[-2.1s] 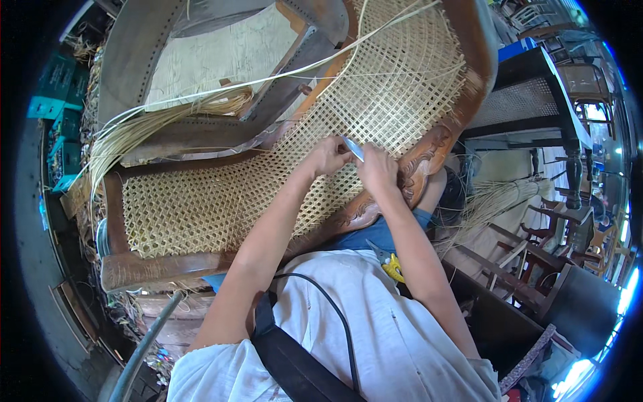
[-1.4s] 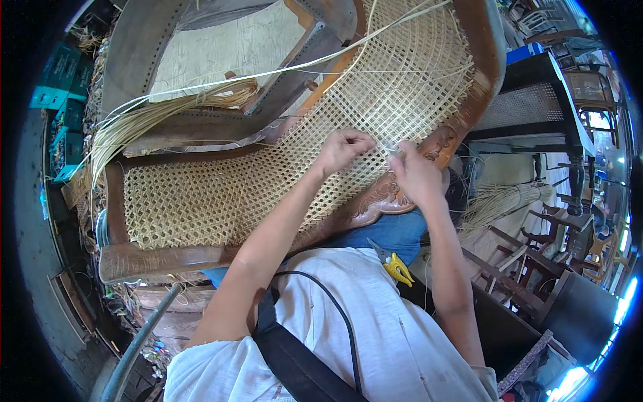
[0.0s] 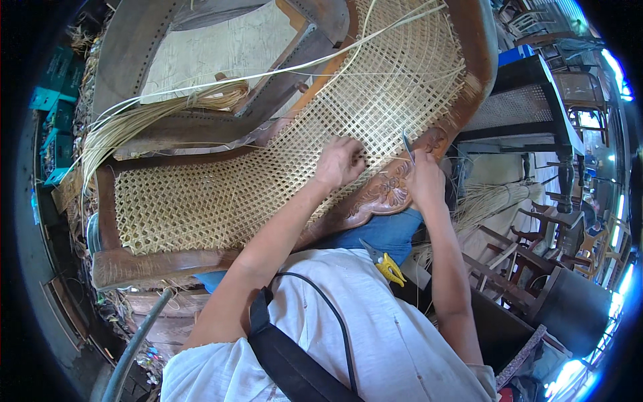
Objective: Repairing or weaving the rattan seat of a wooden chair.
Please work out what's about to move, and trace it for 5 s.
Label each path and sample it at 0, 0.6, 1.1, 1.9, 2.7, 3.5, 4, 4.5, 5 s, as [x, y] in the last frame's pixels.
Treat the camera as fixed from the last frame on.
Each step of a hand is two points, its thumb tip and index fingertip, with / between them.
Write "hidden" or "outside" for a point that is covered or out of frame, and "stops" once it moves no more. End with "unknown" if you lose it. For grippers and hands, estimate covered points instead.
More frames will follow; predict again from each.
metal tweezers: [409, 149] [374, 161] [380, 165] [410, 144] [383, 163] [391, 160] [401, 153] [396, 163] [387, 160]
thin rattan strand: [368, 158] [361, 153] [372, 158] [392, 158] [376, 158] [376, 160] [382, 165] [385, 153] [380, 158]
left hand: [361, 160]/[361, 154] [354, 149]/[352, 151] [368, 154]/[368, 153] [379, 159]/[381, 151] [371, 153]/[367, 152] [365, 157]/[367, 154] [379, 166]/[379, 160] [377, 152]/[377, 152] [373, 155]/[369, 155]
right hand: [414, 170]/[419, 159] [385, 162]/[386, 167] [382, 168]/[385, 166] [413, 163]/[415, 155] [390, 166]/[394, 163] [398, 169]/[405, 172] [402, 162]/[409, 162] [402, 167]/[408, 163] [397, 163]/[397, 165]

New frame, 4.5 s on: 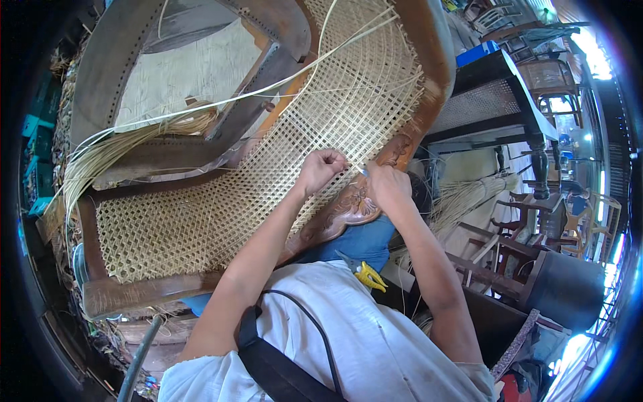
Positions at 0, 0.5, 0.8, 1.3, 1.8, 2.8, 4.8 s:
metal tweezers: [365, 173] [355, 171] [360, 172] [358, 171] [350, 165] [335, 153] [332, 166]
yellow-handled snips: [367, 274] [367, 274] [367, 274] [367, 274] [367, 274] [377, 248] [383, 299]
left hand: [345, 164]/[345, 163] [341, 167]/[337, 168] [342, 168]/[337, 166] [344, 166]/[344, 164] [339, 172]/[339, 168] [346, 166]/[342, 162] [341, 182]/[329, 180]
right hand: [370, 177]/[377, 172] [365, 173]/[366, 175] [372, 174]/[371, 176] [363, 173]/[369, 171] [373, 168]/[375, 171] [369, 259]/[361, 245] outside

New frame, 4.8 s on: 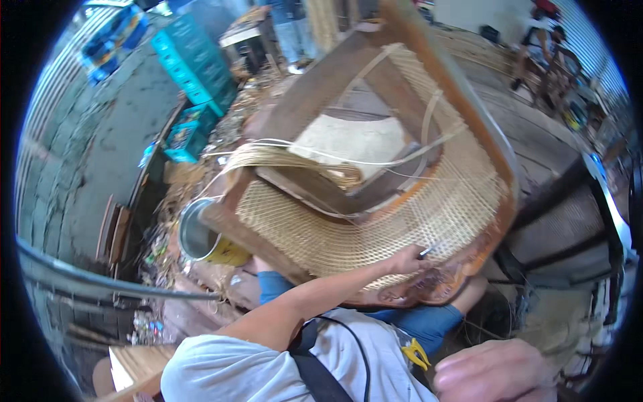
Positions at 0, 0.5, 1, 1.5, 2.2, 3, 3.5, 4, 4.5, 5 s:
metal tweezers: [427, 250] [402, 256] [401, 256] [350, 187] [345, 218] [348, 209] [349, 209] [350, 210] [351, 210] [369, 215]
yellow-handled snips: [414, 352] [414, 352] [414, 352] [403, 348] [350, 253] [396, 322] [403, 325] stops
left hand: [429, 265]/[421, 262] [403, 268]/[397, 266] [404, 262]/[401, 268] [353, 194]/[347, 199] [345, 226]/[339, 222] [351, 220]/[346, 222] [349, 217]/[346, 218] [349, 220]/[347, 221] [351, 220]/[348, 222] [373, 218]/[373, 216]
right hand: outside outside/[452, 389] [440, 346]/[424, 323] [402, 355]/[410, 328] [346, 241]/[345, 243] [393, 333]/[400, 321] [360, 224]/[358, 222] [364, 233]/[360, 231] [363, 233]/[360, 230] [371, 205]/[369, 211]

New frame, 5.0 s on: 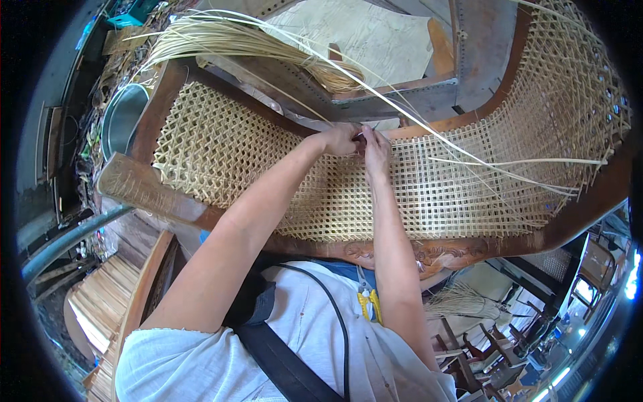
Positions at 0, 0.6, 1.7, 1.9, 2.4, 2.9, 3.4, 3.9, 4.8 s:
metal tweezers: [359, 137] [357, 181] [363, 160] [363, 157] [380, 165] [355, 157] [355, 158] [371, 151] [413, 156]
thin rattan strand: [327, 121] [321, 117] [320, 118] [328, 119] [365, 128] [355, 125] [361, 127] [361, 137] [389, 162]
left hand: [363, 144]/[361, 137] [341, 142]/[342, 139] [343, 145]/[344, 144] [349, 145]/[351, 142] [360, 138]/[360, 136] [351, 140]/[349, 137] [351, 142]/[350, 138] [350, 153]/[352, 150] [383, 159]/[385, 162]
right hand: [367, 126]/[359, 129] [351, 166]/[349, 172] [357, 160]/[360, 166] [359, 167]/[365, 165] [377, 171]/[381, 173] [360, 166]/[364, 163] [360, 165]/[364, 160] [361, 170]/[372, 162] [403, 167]/[405, 156]

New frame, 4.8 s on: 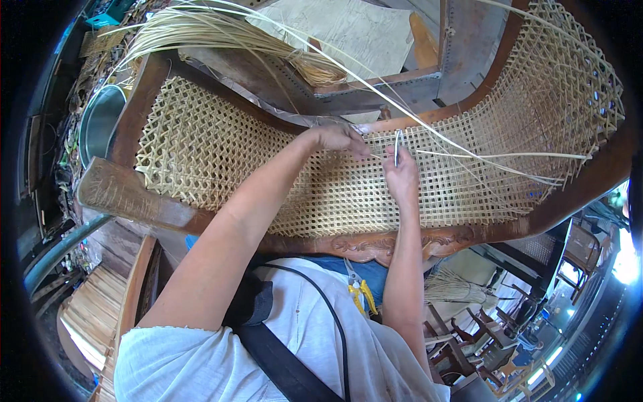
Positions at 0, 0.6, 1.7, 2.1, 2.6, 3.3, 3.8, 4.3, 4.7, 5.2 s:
metal tweezers: [397, 149] [346, 160] [379, 164] [355, 170] [350, 166] [360, 164] [349, 157] [386, 167] [361, 175] [355, 171]
thin rattan strand: [373, 155] [345, 122] [301, 114] [301, 116] [303, 119] [303, 117] [300, 118] [303, 117] [306, 122] [305, 122]
left hand: [367, 152]/[369, 155] [337, 138]/[337, 136] [341, 159]/[343, 151] [347, 147]/[344, 144] [343, 147]/[342, 142] [345, 146]/[345, 145] [339, 152]/[341, 151] [346, 162]/[349, 156] [351, 153]/[350, 154] [347, 152]/[345, 152]
right hand: [387, 159]/[389, 149] [349, 166]/[355, 163] [383, 186]/[385, 176] [361, 176]/[365, 173] [358, 173]/[356, 171] [356, 174]/[363, 173] [348, 172]/[351, 168] [389, 186]/[387, 178] [371, 182]/[370, 182] [357, 176]/[360, 180]

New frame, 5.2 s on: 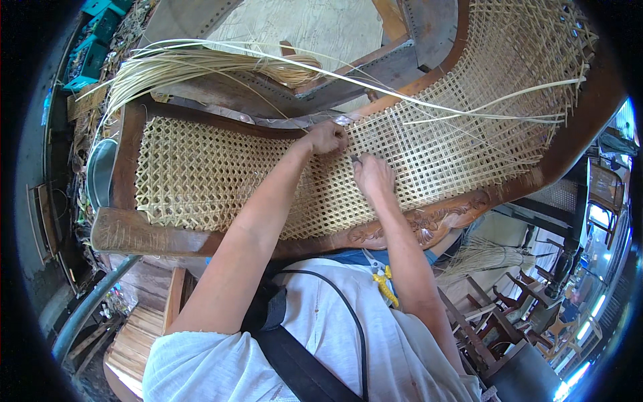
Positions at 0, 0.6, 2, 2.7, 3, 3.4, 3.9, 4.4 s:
metal tweezers: [356, 160] [362, 163] [364, 164] [363, 160] [361, 161] [364, 162] [371, 151] [348, 143]
thin rattan strand: [296, 125] [298, 126] [304, 129] [306, 130] [299, 127] [299, 127] [303, 131] [282, 102]
left hand: [344, 143]/[343, 144] [348, 146]/[348, 146] [357, 150]/[357, 150] [354, 151]/[356, 150] [349, 148]/[351, 148] [352, 149]/[351, 149] [350, 156]/[347, 149] [299, 114]/[289, 117]
right hand: [359, 164]/[363, 167] [364, 169]/[371, 171] [374, 170]/[376, 170] [369, 167]/[369, 166] [365, 167]/[369, 167] [368, 170]/[375, 166] [378, 172]/[375, 160] [350, 150]/[349, 145]

